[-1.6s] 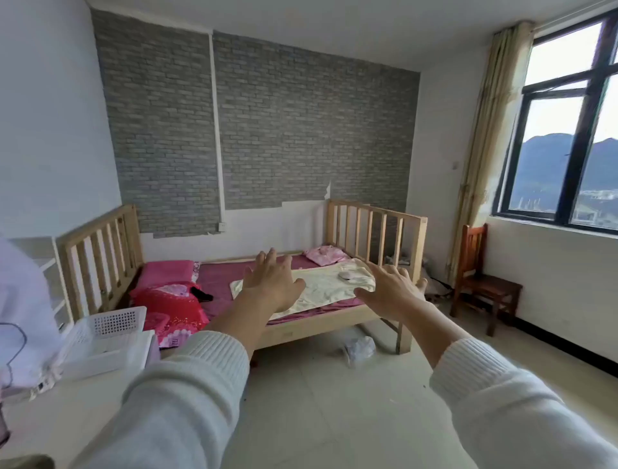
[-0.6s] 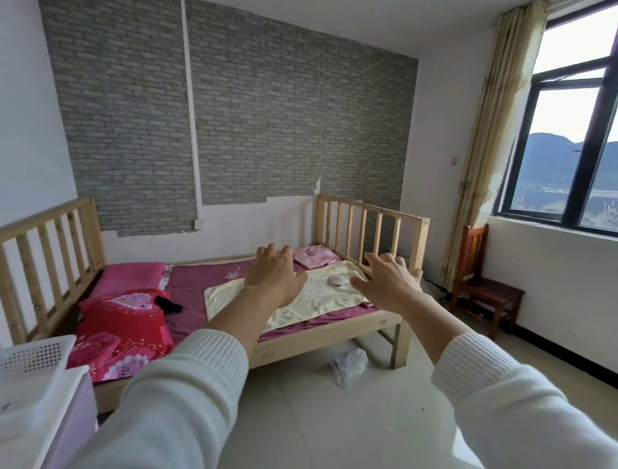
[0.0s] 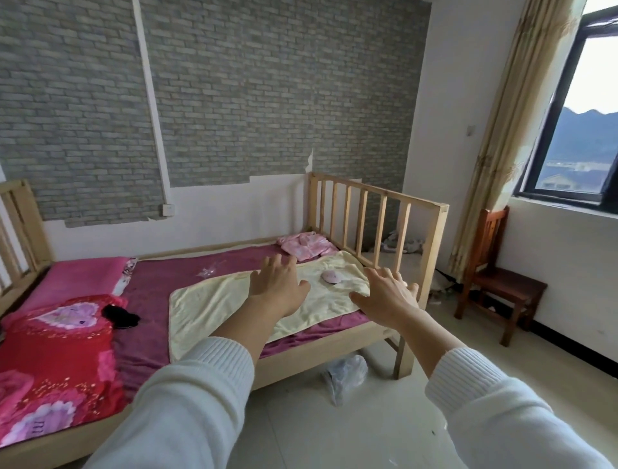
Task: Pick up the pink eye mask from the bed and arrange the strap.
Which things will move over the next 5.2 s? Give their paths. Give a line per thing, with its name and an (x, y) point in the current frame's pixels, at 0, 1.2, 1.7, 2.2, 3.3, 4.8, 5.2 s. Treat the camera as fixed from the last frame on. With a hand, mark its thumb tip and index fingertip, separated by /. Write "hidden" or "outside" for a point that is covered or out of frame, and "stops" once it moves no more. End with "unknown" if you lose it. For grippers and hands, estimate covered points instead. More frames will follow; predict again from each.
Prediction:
pink eye mask: (332, 277) (332, 277) (332, 277) (332, 277) (322, 231) (308, 220) (315, 221)
left hand: (306, 280)/(293, 262) (323, 250)/(318, 249) (316, 284)/(312, 283) (316, 299)/(311, 292) (315, 229)/(320, 221) (305, 218)/(307, 220) (312, 222)/(312, 222)
right hand: (348, 292)/(362, 265) (340, 250)/(345, 247) (333, 276)/(335, 273) (334, 283)/(332, 280) (325, 229)/(325, 222) (327, 223)/(333, 221) (330, 199)/(327, 200)

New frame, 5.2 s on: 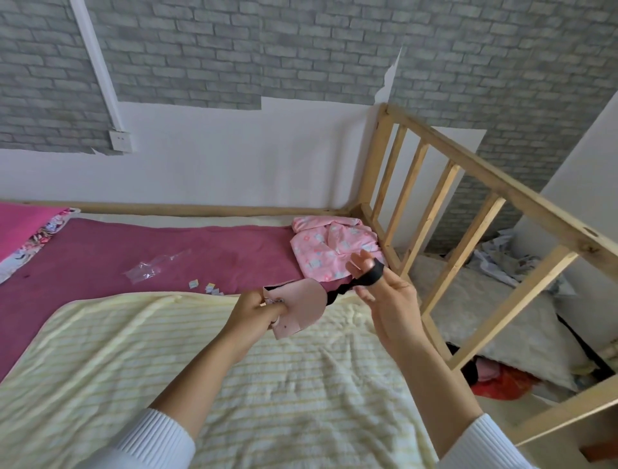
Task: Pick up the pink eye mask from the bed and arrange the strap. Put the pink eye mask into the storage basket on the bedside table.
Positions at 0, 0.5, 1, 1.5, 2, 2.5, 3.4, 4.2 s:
pink eye mask: (298, 306) (316, 313) (305, 341) outside hidden hidden hidden hidden
left hand: (284, 311)/(283, 313) (290, 296)/(289, 287) (303, 333)/(303, 335) outside unknown
right hand: (359, 265)/(354, 253) (340, 310)/(332, 310) (304, 341)/(313, 342) outside unknown

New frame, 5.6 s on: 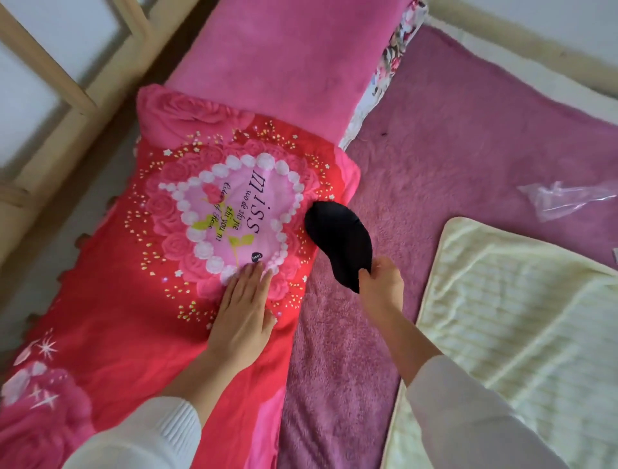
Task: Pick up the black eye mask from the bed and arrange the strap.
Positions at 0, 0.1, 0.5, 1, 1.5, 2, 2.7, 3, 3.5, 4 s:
black and lavender eye mask: (341, 241) (348, 236) (359, 387) outside hidden hidden hidden hidden hidden hidden
left hand: (271, 307)/(267, 268) (279, 296)/(267, 253) (352, 337)/(373, 308) unknown
right hand: (366, 271)/(366, 272) (380, 267)/(378, 267) (468, 389)/(442, 381) outside unknown

